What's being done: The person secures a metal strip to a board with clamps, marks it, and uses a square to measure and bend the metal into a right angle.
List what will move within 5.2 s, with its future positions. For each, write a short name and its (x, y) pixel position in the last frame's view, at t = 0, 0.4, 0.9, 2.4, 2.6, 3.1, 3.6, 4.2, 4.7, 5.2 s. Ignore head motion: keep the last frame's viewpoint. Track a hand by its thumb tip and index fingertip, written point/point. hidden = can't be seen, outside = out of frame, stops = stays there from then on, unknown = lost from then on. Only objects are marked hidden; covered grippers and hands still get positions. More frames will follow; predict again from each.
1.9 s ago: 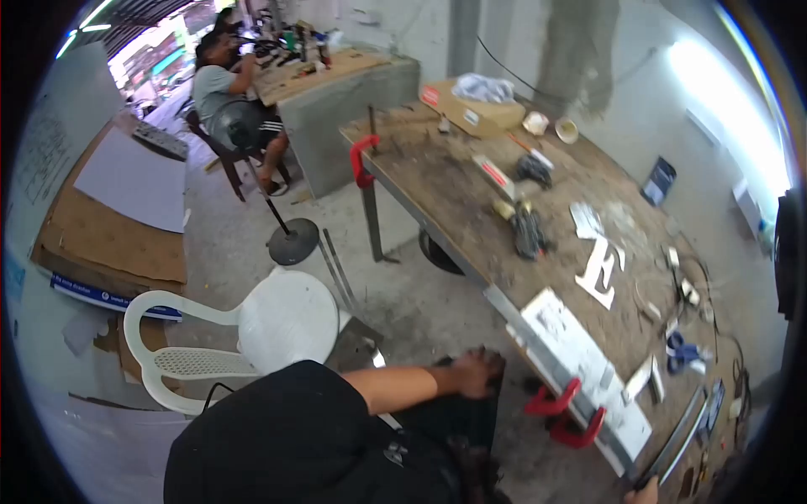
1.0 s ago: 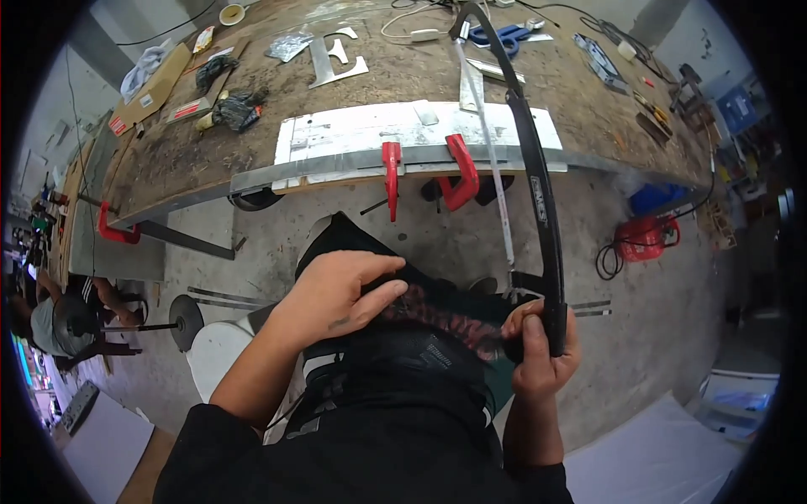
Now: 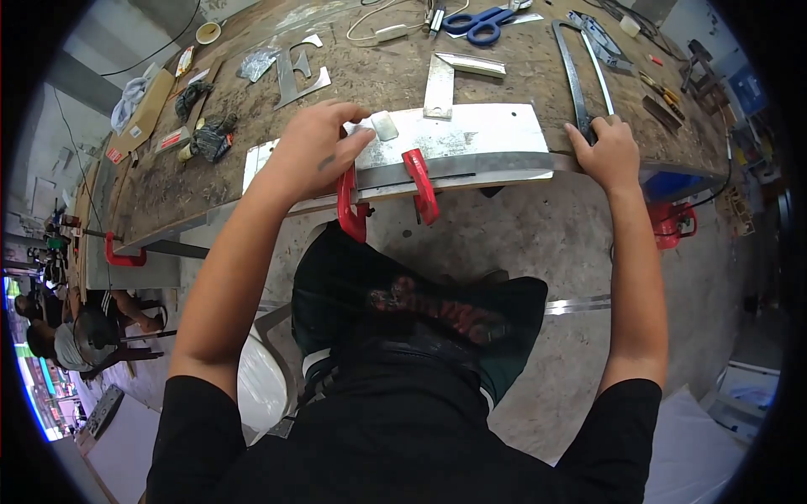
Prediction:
hacksaw: (585, 78) (605, 125) stops
red C-clamp: (422, 186) (422, 186) (424, 185) (452, 182) (456, 185) stops
small metal piece: (385, 126) (383, 115) (409, 137) hidden hidden hidden hidden hidden hidden hidden
left hand: (370, 131)/(363, 116) (381, 112)/(369, 100) (405, 124)/(407, 116) (437, 187)/(452, 151) (440, 183)/(458, 145) (444, 191)/(456, 155) (437, 183)/(455, 153) stops
right hand: (577, 123)/(598, 131) (426, 225)/(444, 214) (417, 206)/(433, 219) (444, 202)/(457, 214) (448, 200)/(459, 207) stops

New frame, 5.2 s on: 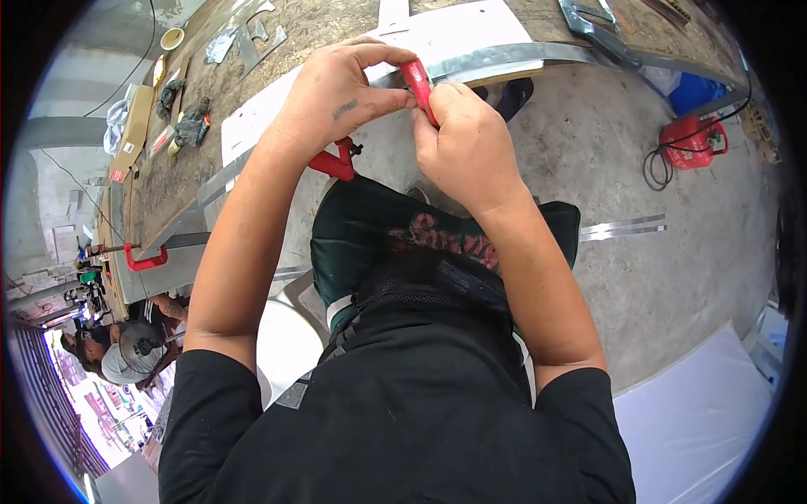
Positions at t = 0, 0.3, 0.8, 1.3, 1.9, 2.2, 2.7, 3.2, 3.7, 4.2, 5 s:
red C-clamp: (421, 91) (421, 91) (421, 91) (420, 91) (420, 90) (429, 102) (427, 105) (429, 106) (423, 107) (424, 104) (445, 111)
left hand: (400, 95)/(408, 60) (401, 97)/(409, 62) (406, 97)/(409, 62) (403, 97)/(411, 60) (416, 105)/(410, 60) (429, 107)/(402, 66) (432, 125)/(410, 66) (444, 129)/(405, 67) (440, 129)/(406, 63) (432, 128)/(402, 61) (425, 143)/(407, 100)

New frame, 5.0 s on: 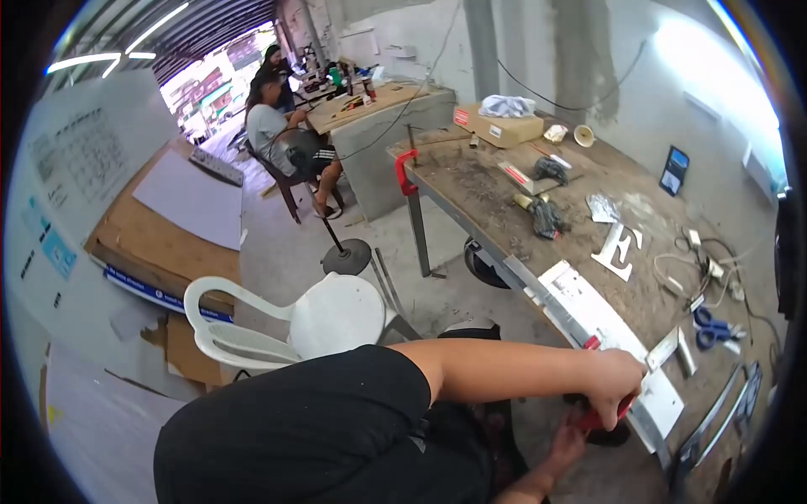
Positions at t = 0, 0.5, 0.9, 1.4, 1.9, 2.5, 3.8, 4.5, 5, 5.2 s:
red C-clamp: (609, 415) (609, 417) (606, 422) (616, 422) (626, 422) (610, 410) (613, 416) (620, 409) (622, 404) (623, 402)
left hand: (603, 424)/(620, 400) (605, 427)/(617, 402) (604, 428)/(618, 402) (610, 422)/(625, 396) (604, 427)/(624, 400) (609, 419)/(634, 394) (615, 409)/(636, 389) (619, 403)/(636, 387) stops
right hand: (579, 434)/(592, 411) (606, 419)/(601, 400) (609, 417)/(605, 404) (602, 400)/(598, 390) (603, 401)/(600, 391) (594, 412)/(596, 394) (611, 436)/(619, 432) (612, 415)/(624, 409) stops

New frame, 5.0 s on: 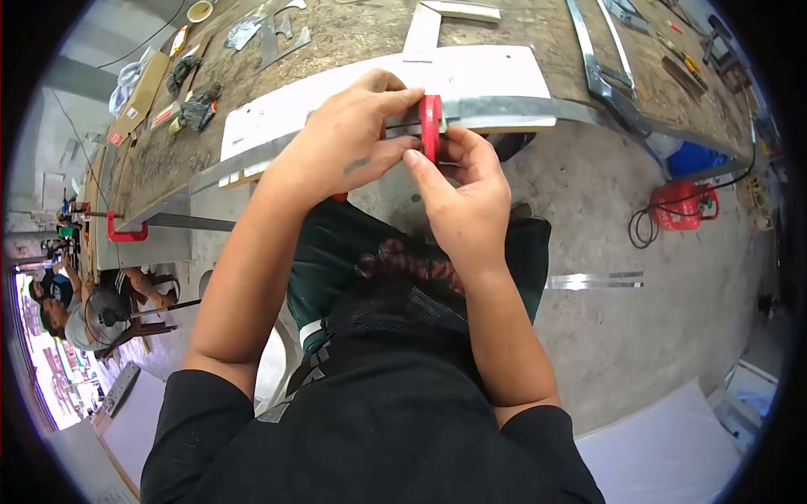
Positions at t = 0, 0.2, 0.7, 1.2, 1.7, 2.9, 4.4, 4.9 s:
red C-clamp: (431, 129) (432, 126) (435, 136) (456, 142) (452, 151) (446, 146) (437, 149) (437, 149)
left hand: (404, 139)/(422, 92) (408, 139)/(413, 97) (402, 145)/(410, 110) (417, 183)/(410, 119) (416, 185)/(413, 130) (430, 185)/(424, 130) unknown
right hand: (414, 154)/(445, 129) (423, 155)/(445, 135) (426, 155)/(438, 134) (467, 140)/(455, 130) (441, 145)/(454, 120) (446, 138)/(433, 127) unknown

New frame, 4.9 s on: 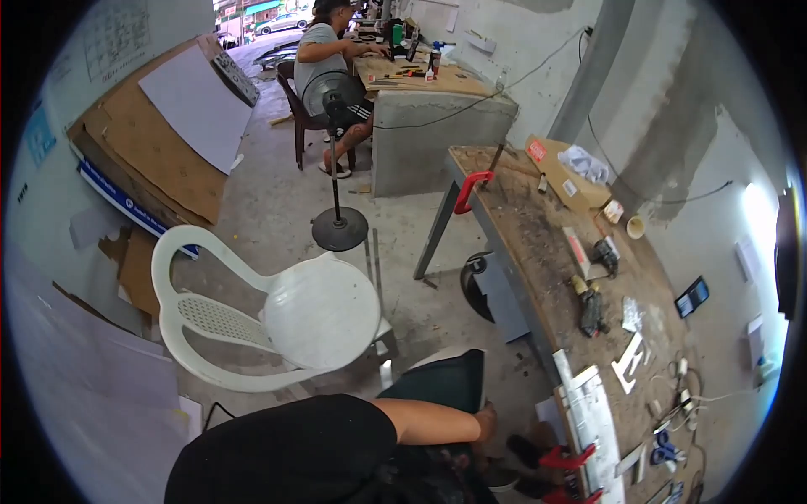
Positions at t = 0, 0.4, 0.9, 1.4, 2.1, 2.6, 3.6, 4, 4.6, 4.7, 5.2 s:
metal try square: (633, 460) (633, 460) (633, 460) (633, 460) outside outside outside outside (635, 473) (635, 471) (632, 480)

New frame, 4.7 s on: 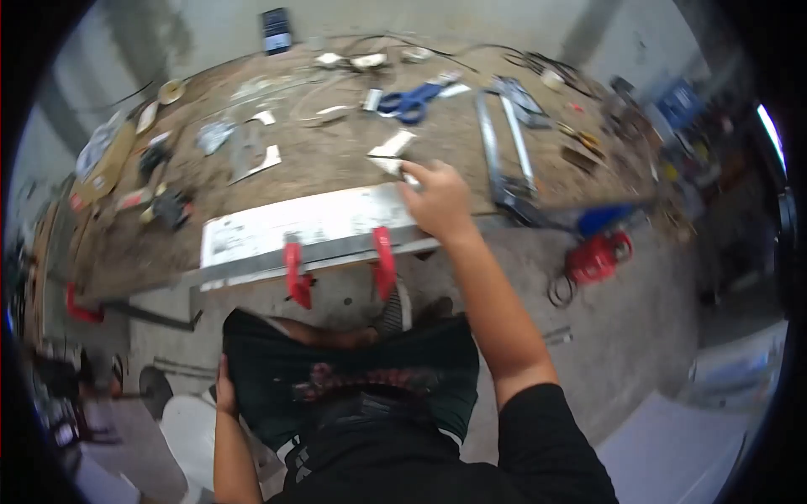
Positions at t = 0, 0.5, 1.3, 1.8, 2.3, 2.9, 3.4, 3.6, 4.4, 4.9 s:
metal try square: (392, 156) (409, 158) (386, 166) (388, 173) (398, 179) (398, 179) (390, 169) (387, 167) (457, 292) (432, 301)
left hand: (223, 356)/(235, 350) (235, 357)/(246, 354) (222, 363)/(245, 363) (227, 365)/(239, 359) unknown
right hand: (403, 185)/(408, 165) (412, 180)/(411, 160) (381, 192)/(390, 171) (402, 183)/(409, 167) unknown

